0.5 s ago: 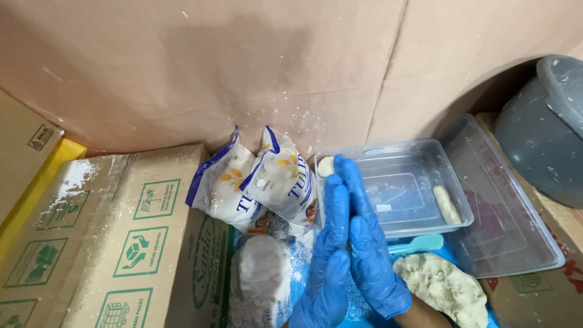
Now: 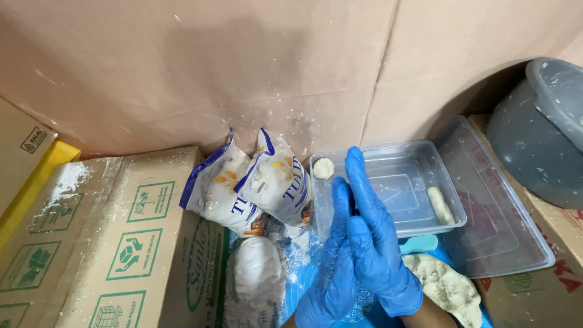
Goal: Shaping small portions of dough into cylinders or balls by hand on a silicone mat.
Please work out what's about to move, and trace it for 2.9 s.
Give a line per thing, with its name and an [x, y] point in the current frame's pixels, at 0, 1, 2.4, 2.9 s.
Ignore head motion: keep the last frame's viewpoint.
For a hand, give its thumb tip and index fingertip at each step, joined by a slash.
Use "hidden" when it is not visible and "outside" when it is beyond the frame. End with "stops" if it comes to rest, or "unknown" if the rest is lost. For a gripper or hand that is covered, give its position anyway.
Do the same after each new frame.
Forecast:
left hand: [341, 241]/[340, 197] [322, 218]/[333, 190] [357, 231]/[350, 183] [341, 208]/[336, 173]
right hand: [353, 220]/[356, 161] [333, 275]/[333, 200] [368, 181]/[354, 150] [365, 207]/[361, 153]

